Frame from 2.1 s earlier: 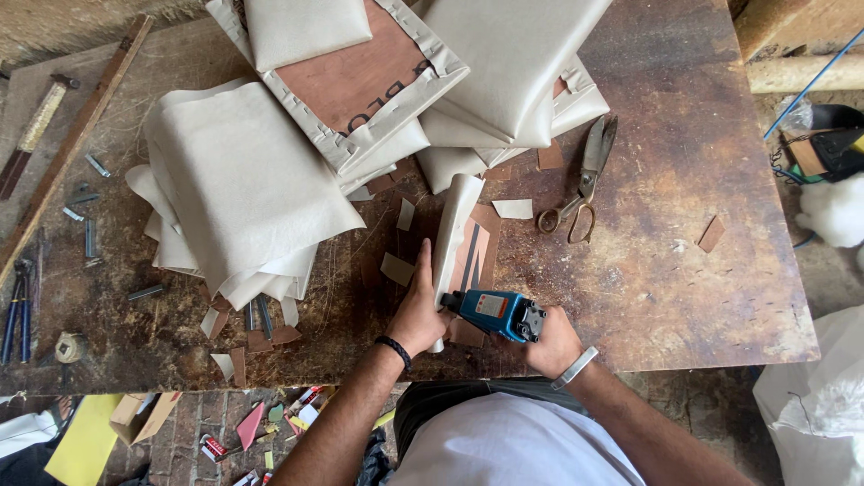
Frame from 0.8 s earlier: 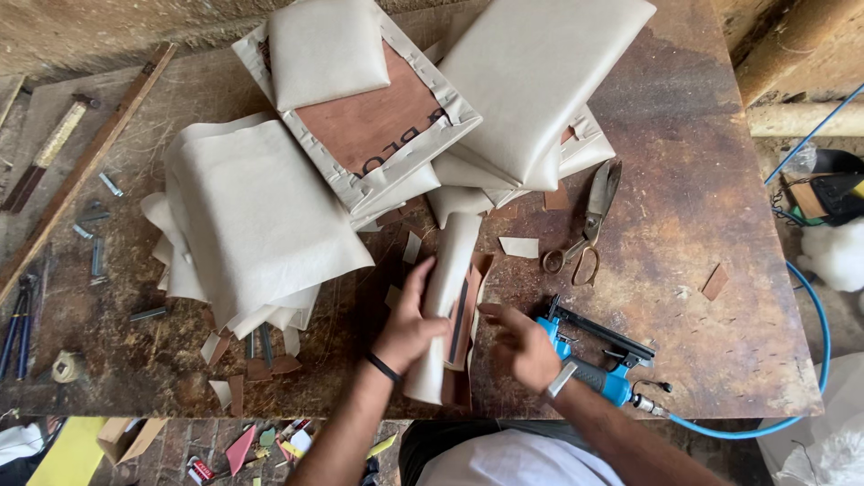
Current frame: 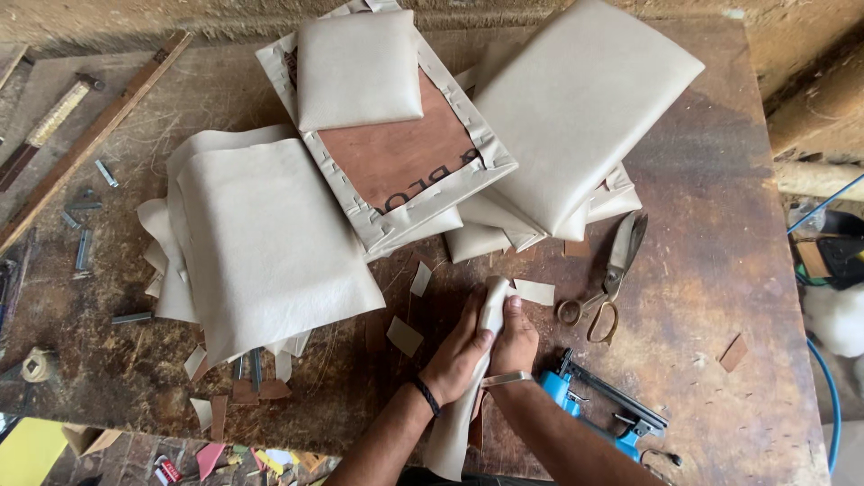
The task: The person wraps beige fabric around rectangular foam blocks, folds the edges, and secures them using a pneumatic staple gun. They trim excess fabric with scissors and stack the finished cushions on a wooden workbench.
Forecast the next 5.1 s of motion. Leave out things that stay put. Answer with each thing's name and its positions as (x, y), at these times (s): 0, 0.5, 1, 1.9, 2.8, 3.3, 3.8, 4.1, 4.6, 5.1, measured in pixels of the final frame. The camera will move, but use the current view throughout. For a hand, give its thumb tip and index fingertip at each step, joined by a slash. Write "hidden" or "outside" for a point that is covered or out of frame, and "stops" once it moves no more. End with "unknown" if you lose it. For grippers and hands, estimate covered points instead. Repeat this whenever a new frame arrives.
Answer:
small beige fabric-wrapped cushion panel: (473, 371) (489, 358) (471, 360) (463, 341) (498, 341) (502, 326) (493, 317) (480, 313) (483, 311) (487, 310)
blue pneumatic staple gun: (598, 405) (598, 405) (564, 384) (563, 375) (587, 403) (587, 403) (587, 403) (564, 389) (538, 389) (546, 359)
left hand: (487, 327)/(475, 287) (505, 343)/(487, 287) (484, 331)/(468, 280) (472, 321)/(455, 267) (476, 314)/(485, 285) (497, 371)/(480, 320) (495, 372)/(470, 316) (478, 361)/(449, 308) stops
right hand: (520, 294)/(494, 293) (521, 343)/(519, 348) (558, 406)/(579, 368) (544, 393)/(557, 355) (514, 335)/(500, 348) (515, 334)/(498, 345) (500, 355)/(498, 360) (550, 409)/(562, 361) (527, 410)/(527, 376) (534, 373)/(539, 351)

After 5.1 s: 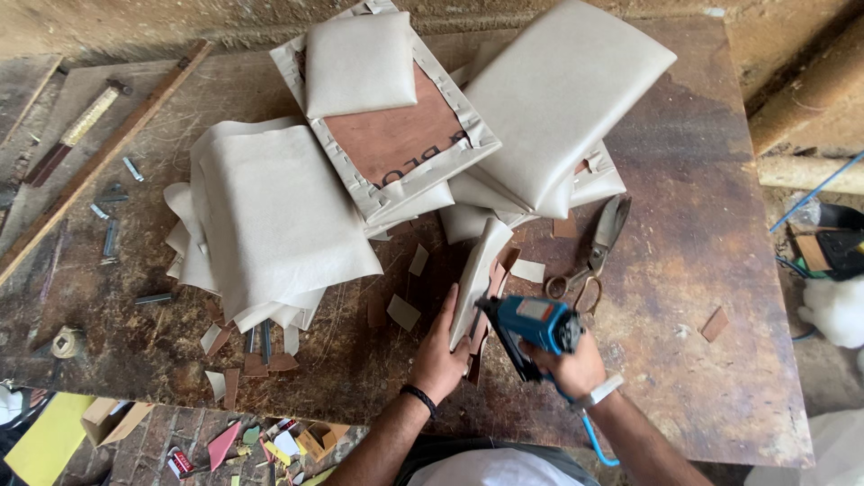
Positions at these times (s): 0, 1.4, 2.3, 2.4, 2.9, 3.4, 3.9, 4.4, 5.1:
small beige fabric-wrapped cushion panel: (482, 290) (468, 328) (481, 332) (480, 333) (490, 330) (480, 332) (481, 337) (478, 332) (509, 332)
blue pneumatic staple gun: (533, 328) (645, 392) stops
large metal scissors: (595, 261) (595, 261) (532, 338) (513, 336) (496, 307) (483, 364) (441, 329) (482, 351) (489, 350)
left hand: (469, 341)/(451, 288) (433, 351)/(418, 337) (422, 296)/(432, 279) (426, 293)/(431, 289) (442, 290)/(440, 289) (424, 291)/(417, 281) (423, 288)/(407, 272) (430, 287)/(419, 262) (463, 272)/(455, 282)
right hand: (526, 348)/(531, 329) (588, 321)/(597, 306) (540, 384)/(570, 380) (529, 371)/(549, 352) (531, 325)/(537, 302) (511, 396)/(520, 429) (458, 358)/(462, 388) (488, 400)/(506, 425) (508, 387)/(509, 425)

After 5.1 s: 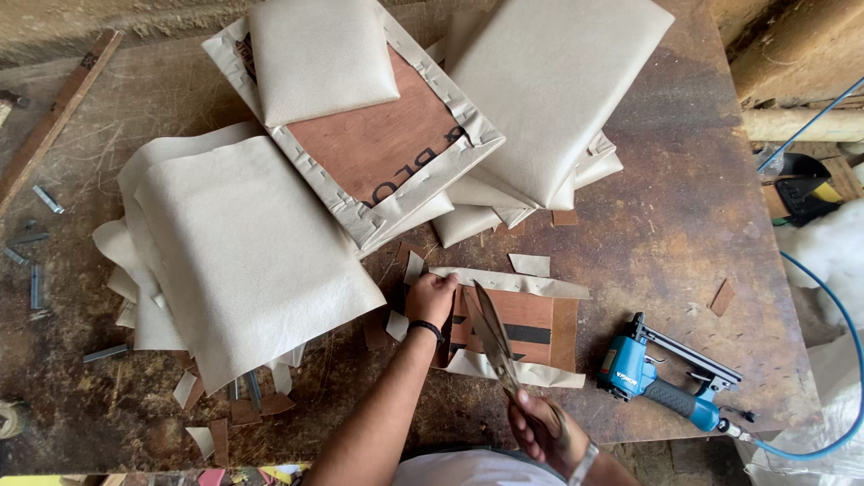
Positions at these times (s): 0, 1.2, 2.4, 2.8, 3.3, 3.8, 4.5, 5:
small beige fabric-wrapped cushion panel: (513, 328) (507, 342) (515, 356) (513, 366) (511, 364) (509, 361) (504, 351) (506, 378)
large metal scissors: (502, 358) (551, 304) (576, 377) (560, 367) (540, 351) (507, 393) (486, 354) (529, 413)
left hand: (458, 271)/(448, 282) (468, 272)/(474, 271) (471, 369)/(447, 349) (473, 300)/(484, 299) (477, 302)/(475, 306) (462, 296)/(454, 287) (441, 285)/(436, 268) (482, 337)/(459, 318)
right hand: (524, 390)/(529, 428) (578, 340)/(595, 324) (576, 428)/(607, 423) (582, 413)/(605, 403) (561, 388)/(577, 378) (546, 424)/(533, 458) (482, 389)/(494, 417) (538, 441)/(531, 475)

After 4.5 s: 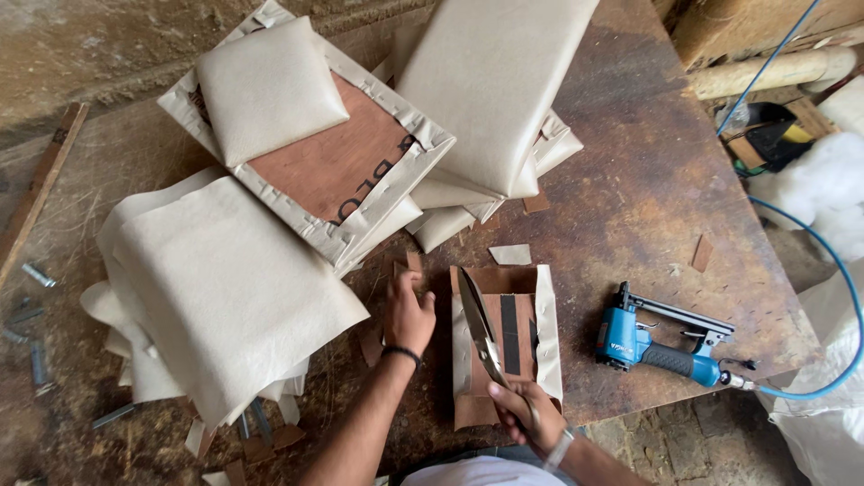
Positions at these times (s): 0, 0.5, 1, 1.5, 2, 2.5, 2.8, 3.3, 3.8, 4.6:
small beige fabric-wrapped cushion panel: (505, 344) (512, 371) (509, 370) (510, 369) (514, 373) (511, 370) (507, 373) (485, 385) (479, 391) (489, 383)
large metal scissors: (487, 351) (541, 402) (520, 385) (505, 390) (506, 385) (509, 386) (518, 387) (549, 394) (548, 387) (585, 249)
small beige fabric scrap: hidden hidden hidden hidden hidden hidden hidden (517, 298) (523, 304) (398, 276)
left hand: (434, 291)/(425, 275) (482, 335)/(457, 320) (502, 297)/(490, 304) (510, 300)/(499, 306) (506, 294)/(496, 307) (495, 294)/(485, 303) (499, 300)/(488, 303) (507, 311)/(493, 315) (501, 325)/(492, 327) (387, 309)/(371, 285)
right hand: (490, 386)/(507, 412) (554, 428)/(554, 463) (537, 412)/(524, 448) (492, 431)/(490, 447) (491, 420)/(496, 449) (499, 419)/(507, 452) (509, 421)/(515, 458) (556, 437)/(572, 466) (548, 430)/(564, 459) (562, 277)/(568, 289)

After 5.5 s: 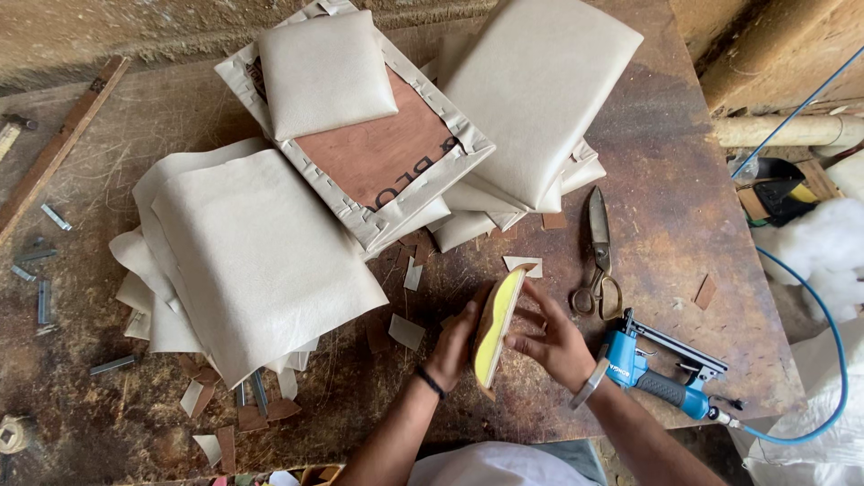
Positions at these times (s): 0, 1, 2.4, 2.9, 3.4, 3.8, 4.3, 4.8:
small beige fabric-wrapped cushion panel: (498, 328) (482, 316) (481, 317) (477, 308) (472, 379) (482, 384) (486, 388) (482, 382)
blue pneumatic staple gun: (657, 371) (657, 371) (590, 356) (542, 340) (592, 371) (609, 374) stops
left hand: (466, 306)/(489, 283) (480, 306)/(466, 270) (482, 330)/(457, 271) (478, 330)/(454, 271) (472, 324)/(490, 302) (498, 327)/(509, 325) (524, 326)/(519, 336) (515, 329)/(515, 308)
right hand: (506, 344)/(523, 281) (491, 313)/(476, 306) (572, 378)/(581, 355) (525, 359)/(527, 346) (547, 369)/(560, 332) (507, 345)/(528, 326) (528, 352)/(529, 348) (512, 332)/(505, 340)

